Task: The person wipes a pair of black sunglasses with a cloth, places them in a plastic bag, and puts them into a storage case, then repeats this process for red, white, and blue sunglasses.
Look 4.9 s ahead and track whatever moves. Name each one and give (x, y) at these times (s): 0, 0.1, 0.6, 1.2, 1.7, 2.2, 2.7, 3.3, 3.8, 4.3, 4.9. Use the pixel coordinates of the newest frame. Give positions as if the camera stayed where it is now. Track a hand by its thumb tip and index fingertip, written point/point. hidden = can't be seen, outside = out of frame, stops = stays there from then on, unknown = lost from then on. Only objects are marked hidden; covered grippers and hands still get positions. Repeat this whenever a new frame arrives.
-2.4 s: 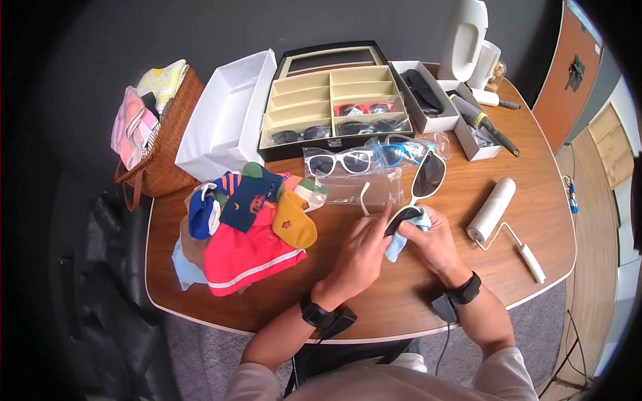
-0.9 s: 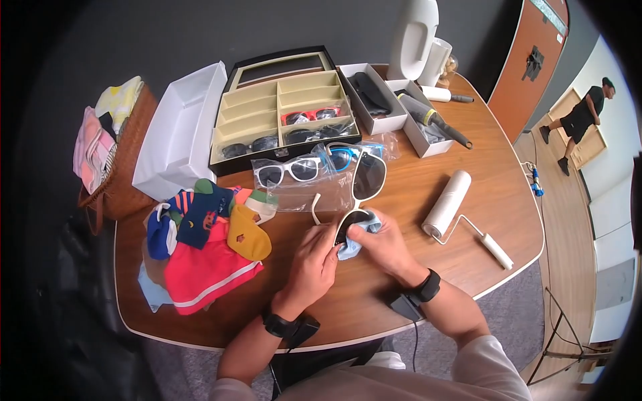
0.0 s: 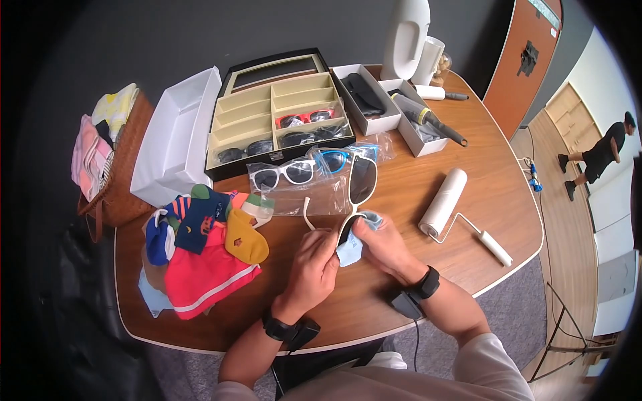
cream-framed sunglasses: (355, 208) (354, 208) (354, 206) (353, 206) (353, 206) (354, 206) (351, 204) (352, 206) (354, 209) (355, 208) (367, 219)
light blue cleaning cloth: (352, 246) (354, 244) (350, 245) (350, 246) (350, 242) (349, 242) (347, 242) (348, 243) (398, 183) (394, 182) (383, 213)
right hand: (354, 219)/(344, 226) (358, 215)/(345, 226) (349, 223)/(340, 224) (343, 227)/(337, 225) (352, 219)/(340, 225) (353, 219)/(340, 224) (350, 218)/(337, 224) (352, 219)/(341, 227) (433, 172)/(394, 178) (415, 176)/(393, 175) (385, 195)/(381, 181)

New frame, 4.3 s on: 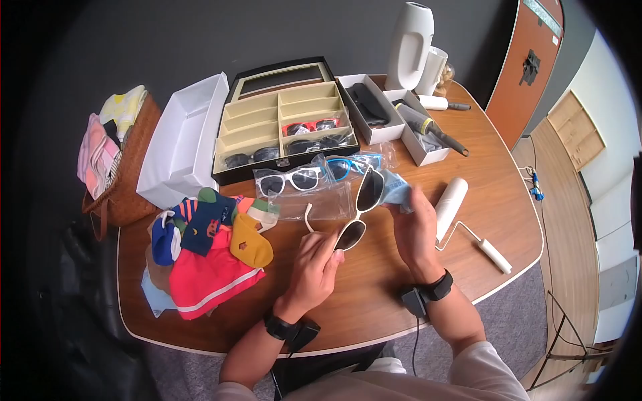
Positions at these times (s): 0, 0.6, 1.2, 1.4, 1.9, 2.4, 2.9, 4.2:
cream-framed sunglasses: (358, 215) (370, 225) (368, 225) (368, 224) (364, 220) (361, 218) (363, 221) (371, 227)
light blue cleaning cloth: (396, 190) (386, 220) (384, 218) (384, 218) (407, 197) (396, 200) (393, 197) (375, 196)
left hand: (338, 252)/(341, 224) (347, 259)/(352, 230) (348, 259)/(353, 233) (347, 256)/(350, 229) (343, 254)/(346, 233) (341, 252)/(344, 233) (342, 254)/(345, 233) (344, 256)/(350, 232)
right hand: (417, 185)/(395, 183) (388, 203)/(384, 189) (387, 199)/(381, 195) (387, 202)/(382, 198) (425, 183)/(395, 179) (403, 191)/(395, 178) (398, 189)/(393, 181) (393, 199)/(383, 192)

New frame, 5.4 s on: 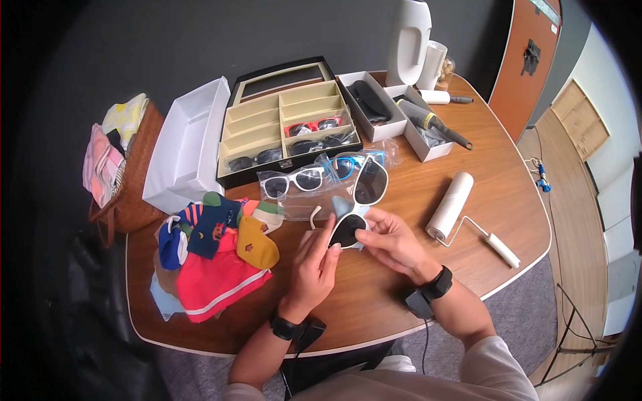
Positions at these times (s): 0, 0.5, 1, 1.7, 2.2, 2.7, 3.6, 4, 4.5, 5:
cream-framed sunglasses: (357, 209) (356, 216) (341, 206) (349, 211) (356, 213) (354, 212) (356, 214) (359, 217) (351, 215) (364, 218)
light blue cleaning cloth: (344, 209) (361, 220) (362, 232) (356, 235) (362, 235) (363, 232) (362, 233) (356, 244) (372, 217) (405, 180)
left hand: (339, 246)/(333, 214) (347, 253)/(342, 228) (342, 249)/(339, 238) (349, 256)/(345, 247) (349, 255)/(346, 244) (348, 255)/(346, 241) (346, 254)/(344, 248) (349, 255)/(346, 250) (341, 252)/(339, 250) (332, 244)/(332, 239)
right hand: (361, 233)/(348, 217) (359, 234)/(349, 228) (359, 221)/(352, 223) (353, 234)/(356, 216) (359, 226)/(354, 230) (358, 227)/(350, 228) (356, 231)/(350, 233) (350, 246)/(349, 233) (370, 216)/(365, 218) (400, 193)/(422, 165)

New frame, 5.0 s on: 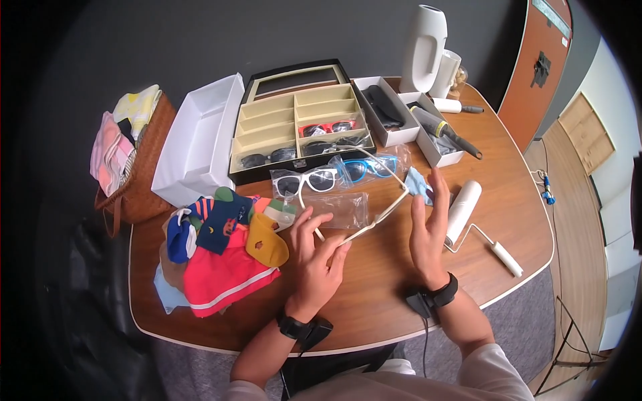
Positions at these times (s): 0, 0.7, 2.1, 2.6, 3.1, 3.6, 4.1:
cream-framed sunglasses: (377, 221) (371, 240) (362, 235) (345, 228) (400, 183) (406, 187) (403, 193)
clear plastic bag: (332, 212) (332, 212) (332, 212) (332, 212) (332, 212) (316, 221) (317, 224)
left hand: (345, 244)/(345, 239) (350, 249)/(336, 236) (345, 242)/(320, 211) (320, 227)/(320, 219) (352, 239)/(352, 203) (358, 227)/(354, 199) (363, 233)/(355, 200)
right hand: (413, 198)/(435, 172) (379, 241)/(402, 179) (375, 220)/(380, 199) (377, 216)/(370, 202) (428, 185)/(427, 175) (434, 182)/(432, 174) (429, 185)/(425, 181)

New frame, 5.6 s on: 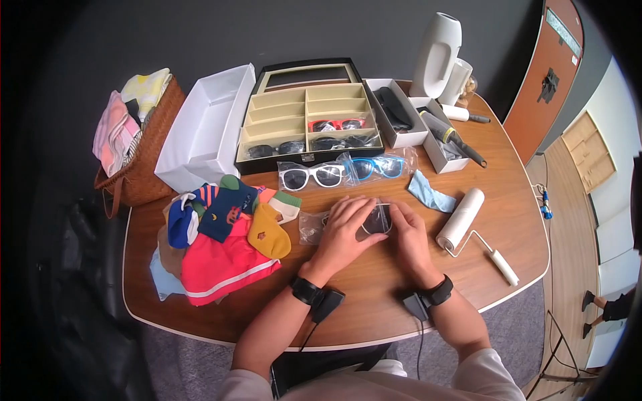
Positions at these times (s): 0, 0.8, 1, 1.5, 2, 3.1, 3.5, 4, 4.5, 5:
cream-framed sunglasses: (367, 218) (355, 203) (348, 201) (339, 194) (337, 193) (344, 194) (362, 193) (366, 220) (367, 215) (302, 123)
clear plastic bag: (336, 226) (356, 208) (350, 205) (344, 199) (342, 198) (345, 194) (362, 196) (368, 224) (372, 218) (311, 125)
left hand: (380, 235)/(375, 199) (332, 194)/(337, 183) (330, 195)/(333, 182) (349, 207)/(353, 190) (340, 198)/(349, 191) (352, 205)/(358, 196) (346, 199)/(339, 188) (359, 223)/(375, 200) (377, 235)/(393, 203) (309, 141)/(318, 110)
right hand: (392, 205)/(381, 200) (397, 203)/(398, 198) (386, 210)/(385, 204) (382, 213)/(383, 206) (370, 221)/(365, 214) (379, 215)/(380, 207) (392, 207)/(393, 201) (386, 210)/(386, 201) (389, 213)/(399, 194) (388, 211)/(395, 195)

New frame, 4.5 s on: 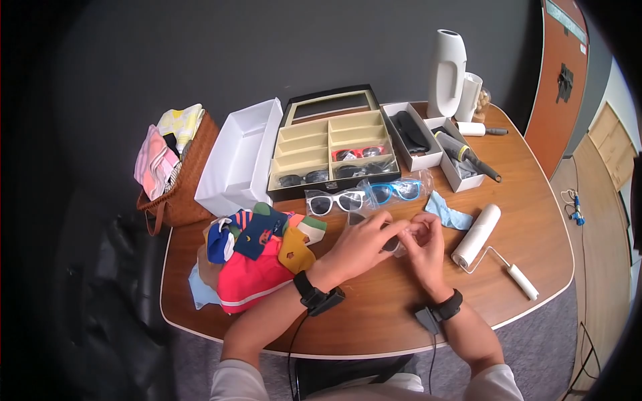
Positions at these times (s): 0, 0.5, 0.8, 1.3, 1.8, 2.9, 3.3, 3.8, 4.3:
cream-framed sunglasses: (381, 236) (322, 156) (315, 151) (313, 160) (301, 162) stops
clear plastic bag: (384, 239) (329, 157) (317, 152) (316, 161) (302, 162) stops
white sunglasses in a plastic sleeve: (335, 203) (335, 203) (335, 203) (335, 203) (346, 200) (374, 235) (388, 233) (367, 225) (366, 225)
left hand: (389, 254)/(402, 224) (328, 171)/(334, 144) (318, 164)/(319, 139) (310, 161)/(313, 149) (355, 210)/(355, 192) (351, 232)/(336, 210) (345, 228)/(351, 219) (327, 221)/(329, 218) (326, 221)/(330, 216)
right hand: (401, 233)/(411, 215) (400, 232)/(407, 217) (400, 232)/(406, 220) (397, 235)/(404, 223) (395, 235)/(400, 227) (411, 222)/(409, 216) (419, 221)/(416, 211) (415, 218)/(415, 208) (406, 227)/(406, 218)

